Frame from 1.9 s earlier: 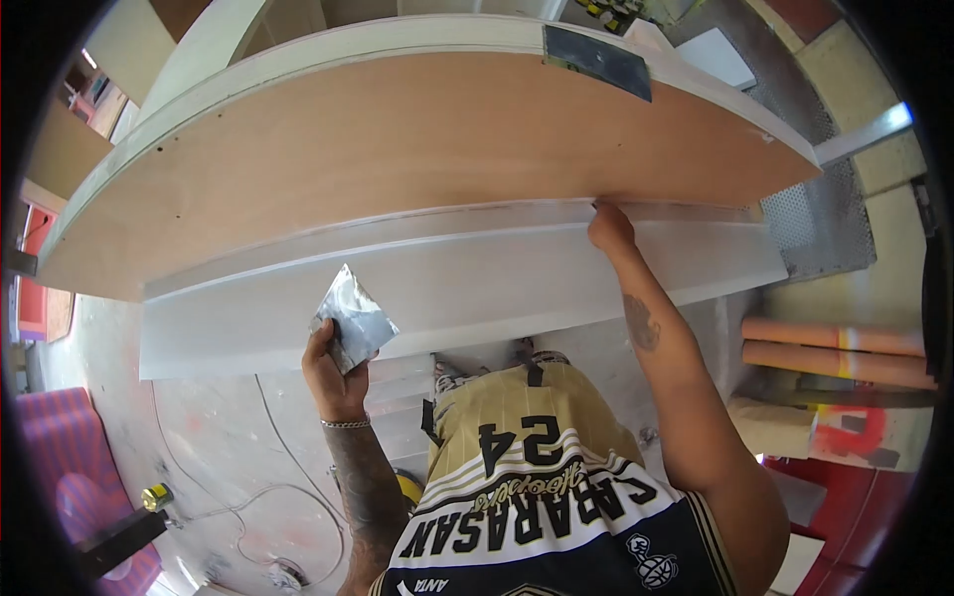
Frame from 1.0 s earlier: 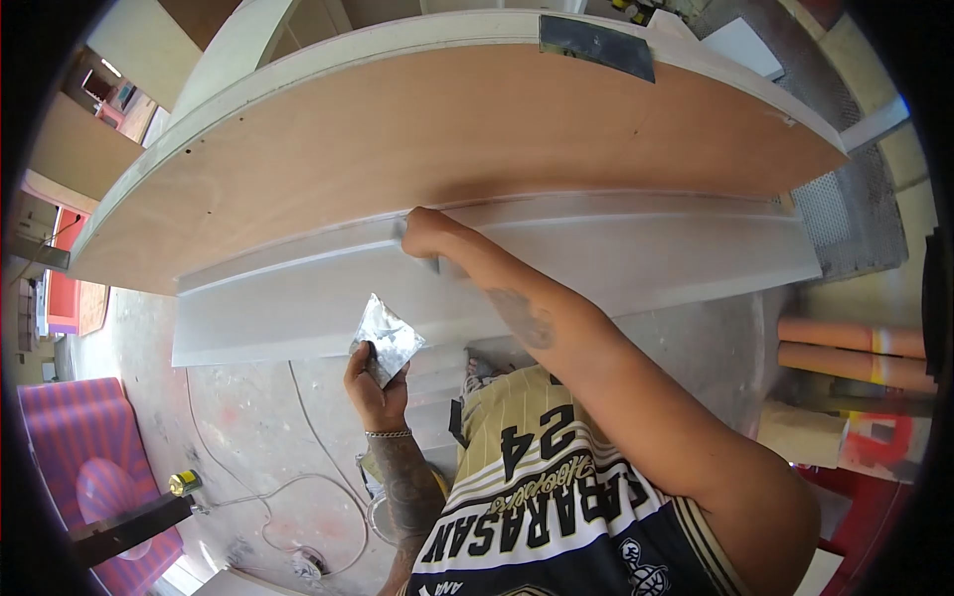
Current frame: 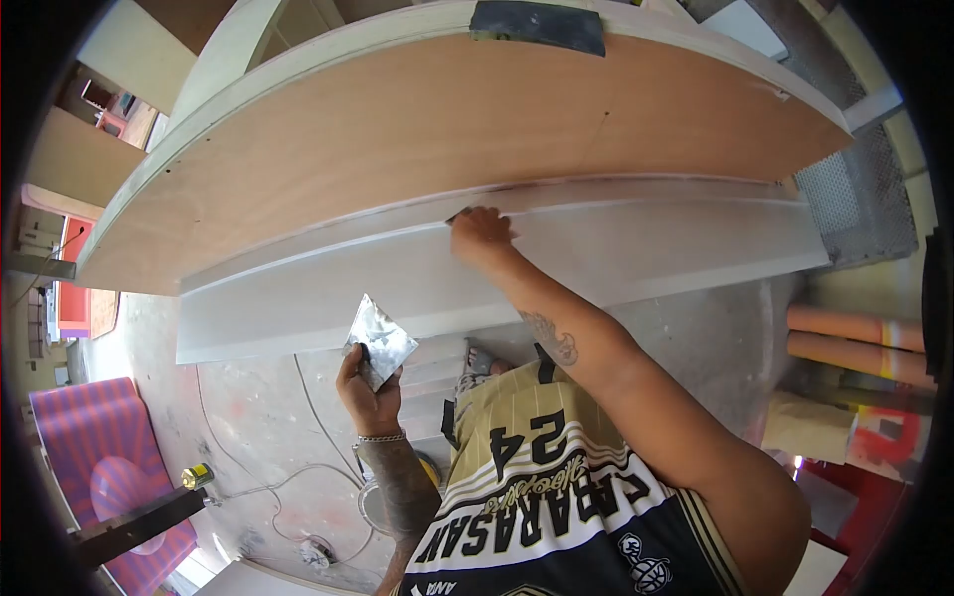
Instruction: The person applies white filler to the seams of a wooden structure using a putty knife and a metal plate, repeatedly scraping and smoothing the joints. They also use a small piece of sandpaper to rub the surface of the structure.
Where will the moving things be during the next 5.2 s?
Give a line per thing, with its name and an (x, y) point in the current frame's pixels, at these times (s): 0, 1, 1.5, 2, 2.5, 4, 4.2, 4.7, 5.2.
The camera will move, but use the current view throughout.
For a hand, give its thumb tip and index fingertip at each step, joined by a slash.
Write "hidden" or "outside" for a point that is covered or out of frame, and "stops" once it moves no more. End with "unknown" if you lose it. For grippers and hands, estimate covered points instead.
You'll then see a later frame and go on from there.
wide metal plate with white filler: (380, 341) (468, 309) (491, 313) (502, 296) (465, 342) (470, 332) (472, 332) stops
small metal putty knife blade: (456, 221) (545, 301) (533, 289) (549, 276) (518, 200) (543, 197) (537, 205) (538, 203) (551, 203)
left hand: (354, 345)/(362, 337) (483, 367)/(487, 350) (467, 313)/(484, 293) (472, 281)/(483, 278) (442, 345)/(450, 333) (447, 335)/(451, 323) (451, 335)/(456, 323) stops
right hand: (469, 234)/(468, 223) (526, 266)/(486, 280) (565, 322)/(531, 320) (584, 276)/(553, 287) (539, 200)/(521, 191) (560, 204)/(545, 192) (553, 214)/(537, 203) (553, 210)/(537, 199) (569, 212)/(553, 199)

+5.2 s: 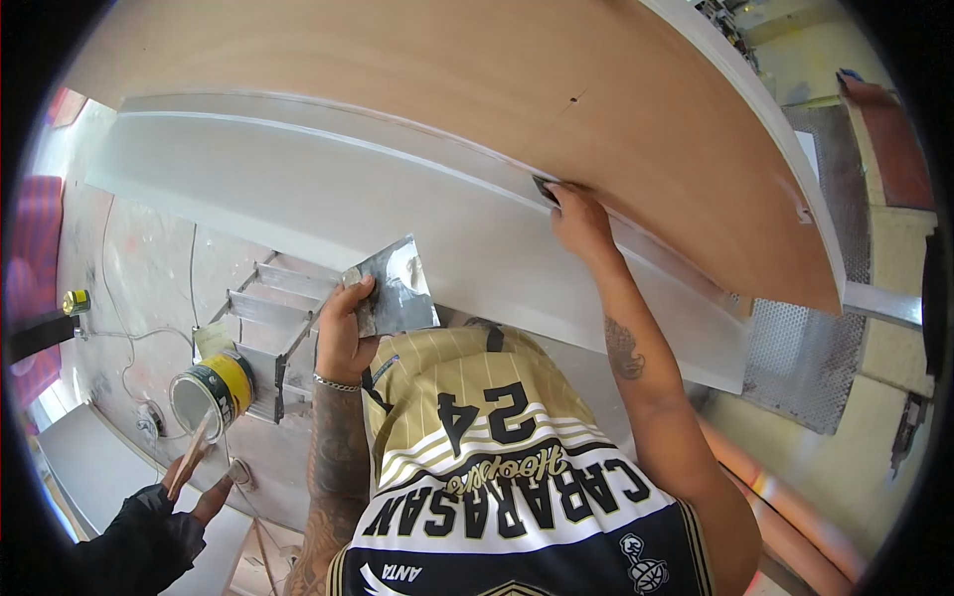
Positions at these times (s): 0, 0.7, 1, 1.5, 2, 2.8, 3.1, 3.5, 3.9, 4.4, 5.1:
wide metal plate with white filler: (394, 288) (391, 278) (397, 278) (427, 247) (343, 233) (300, 229) (287, 231) (316, 249) (424, 281) (735, 386) (668, 364)
small metal putty knife blade: (546, 188) (596, 214) (555, 184) (571, 323) (645, 231) (537, 259) (525, 186) (584, 209) (596, 293) (700, 416) (691, 354)
left hand: (365, 277)/(380, 267) (362, 269)/(380, 258) (360, 265)/(379, 250) (391, 223)/(425, 216) (309, 217)/(331, 204) (267, 219)/(297, 203) (253, 225)/(271, 210) (285, 239)/(302, 228) (395, 257)/(421, 251) (705, 421)/(738, 411) (659, 361)/(662, 344)
right hand: (559, 209)/(550, 186) (599, 232)/(599, 219) (558, 210)/(558, 200) (580, 359)/(571, 307) (639, 247)/(644, 242) (541, 293)/(519, 256) (509, 222)/(502, 190) (566, 239)/(564, 210) (602, 337)/(603, 285) (720, 376)/(709, 367) (701, 366)/(693, 359)

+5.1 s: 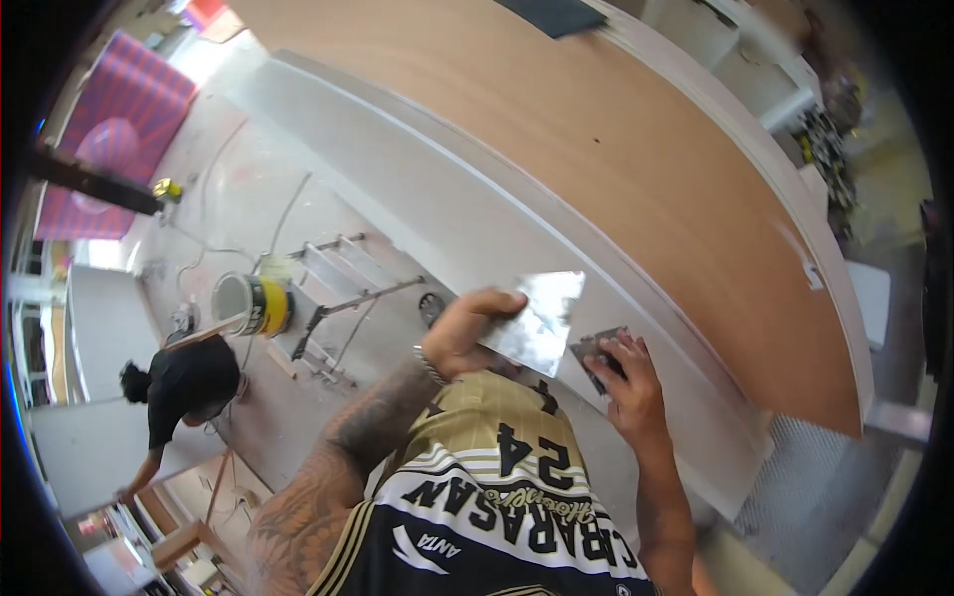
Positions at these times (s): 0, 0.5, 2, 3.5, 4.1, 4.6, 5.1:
wide metal plate with white filler: (537, 319) (514, 288) (473, 301) (488, 312) stops
small metal putty knife blade: (601, 358) (605, 336) (577, 239) (596, 257) (572, 239) (623, 260) (606, 274)
left hand: (517, 300)/(536, 298) (500, 258)/(512, 261) (458, 284)/(470, 282) (473, 293)/(484, 291) stops
right hand: (618, 386)/(597, 358) (631, 341)/(607, 324) (582, 254)/(580, 236) (604, 274)/(594, 254) (573, 255)/(574, 241) (633, 277)/(629, 257) (618, 291)/(611, 267)

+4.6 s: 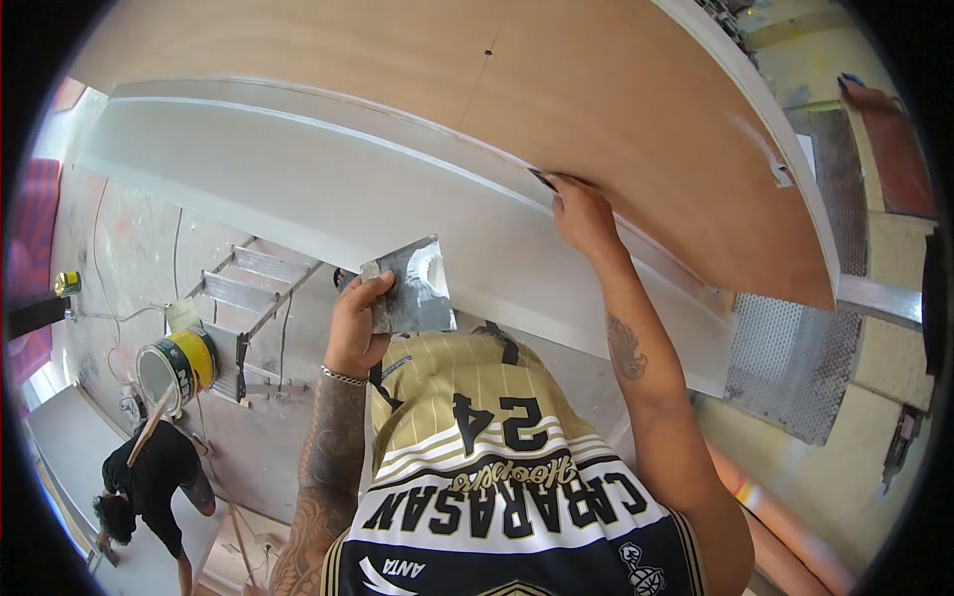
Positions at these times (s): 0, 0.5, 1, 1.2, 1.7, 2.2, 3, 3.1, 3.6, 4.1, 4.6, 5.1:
wide metal plate with white filler: (411, 288) (419, 291) (421, 291) (422, 291) (468, 281) (327, 167) (298, 186) (299, 187) (303, 190) (292, 189) (306, 210) (285, 180)
small metal putty knife blade: (544, 179) (530, 200) (537, 211) (571, 201) (510, 314) (616, 230) (474, 143) (442, 134) (327, 210) (461, 217) (467, 176) (410, 215)
left hand: (387, 276)/(399, 268) (395, 274)/(406, 266) (397, 278)/(405, 270) (396, 278)/(405, 272) (447, 281)/(460, 266) (302, 152)/(326, 144) (280, 170)/(295, 165) (281, 173)/(296, 167) (284, 177)/(305, 169) (271, 173)/(290, 169) (285, 193)/(303, 188) (249, 163)/(281, 146)
right hand: (560, 196)/(550, 174) (549, 216)/(534, 191) (553, 227)/(539, 204) (586, 216)/(573, 193) (514, 332)/(490, 288) (615, 250)/(620, 228) (462, 162)/(485, 163) (433, 158)/(457, 155) (351, 246)/(323, 188) (467, 237)/(463, 219) (466, 200)/(475, 179) (411, 249)/(406, 212)

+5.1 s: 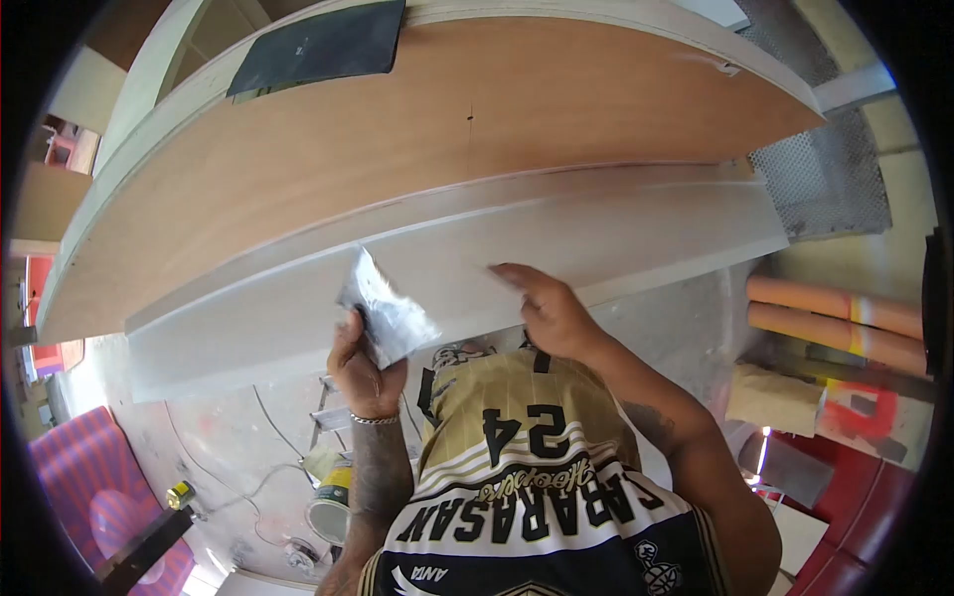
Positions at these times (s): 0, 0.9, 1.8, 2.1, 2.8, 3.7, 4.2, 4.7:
wide metal plate with white filler: (388, 310) (503, 332) (581, 280) (544, 247) (544, 272) (635, 217) (755, 179) (756, 185)
small metal putty knife blade: (501, 274) (583, 249) (637, 242) (643, 185) (631, 174) (715, 242) (746, 227) (745, 231)
left hand: (348, 316)/(362, 286) (480, 343)/(478, 313) (561, 275)/(562, 264) (522, 245)/(527, 241) (519, 274)/(526, 268) (616, 236)/(618, 215) (838, 291)/(839, 253) (749, 231)/(735, 204)
right hand: (518, 297)/(497, 274) (605, 259)/(577, 256) (658, 253)/(637, 261) (671, 193)/(642, 183) (648, 181)/(630, 171) (724, 217)/(707, 200) (755, 198)/(742, 220) (756, 205)/(740, 229)

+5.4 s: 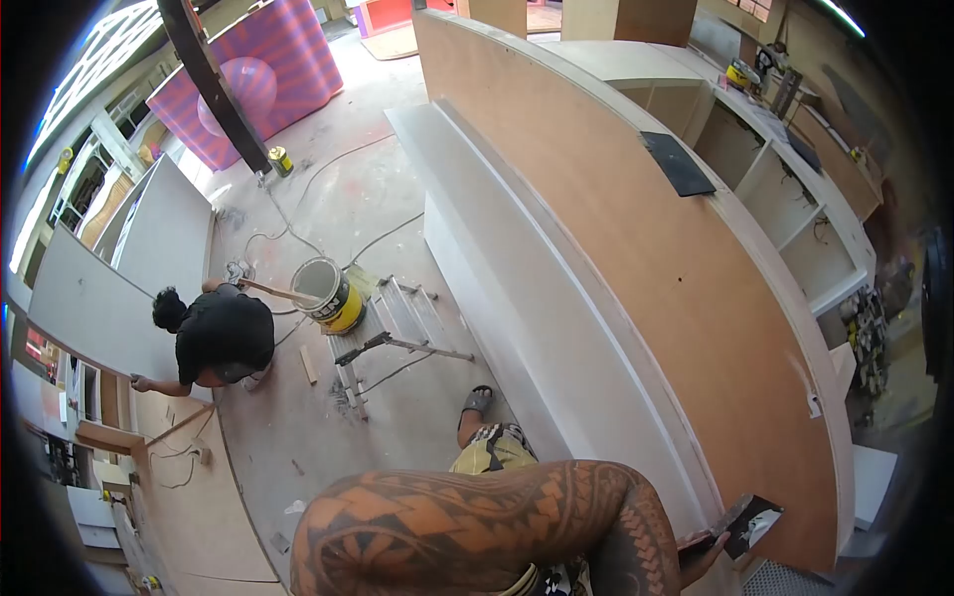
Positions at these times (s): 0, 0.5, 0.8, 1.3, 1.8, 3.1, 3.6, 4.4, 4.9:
wide metal plate with white filler: (750, 524) (752, 521) (752, 517) (750, 515) (719, 486) (563, 290) (565, 301) (596, 295) (561, 321)
small metal putty knife blade: (698, 547) (698, 542) (698, 538) (691, 532) (652, 505) (701, 445) (671, 380) (704, 473) (665, 446)
left hand: (702, 504)/(713, 488) (696, 494)/(707, 479) (693, 484)/(702, 471) (683, 455)/(692, 445) (649, 396)/(659, 395) (560, 271)/(568, 279) (561, 280)/(571, 287) (596, 277)/(607, 286) (563, 300)/(568, 305)
right hand: (731, 537)/(708, 537) (727, 531)/(711, 529) (728, 525)/(710, 527) (723, 523)/(706, 522) (692, 491)/(675, 492) (692, 448)/(696, 453) (665, 383)/(673, 393) (689, 488)/(701, 476) (674, 407)/(678, 412)

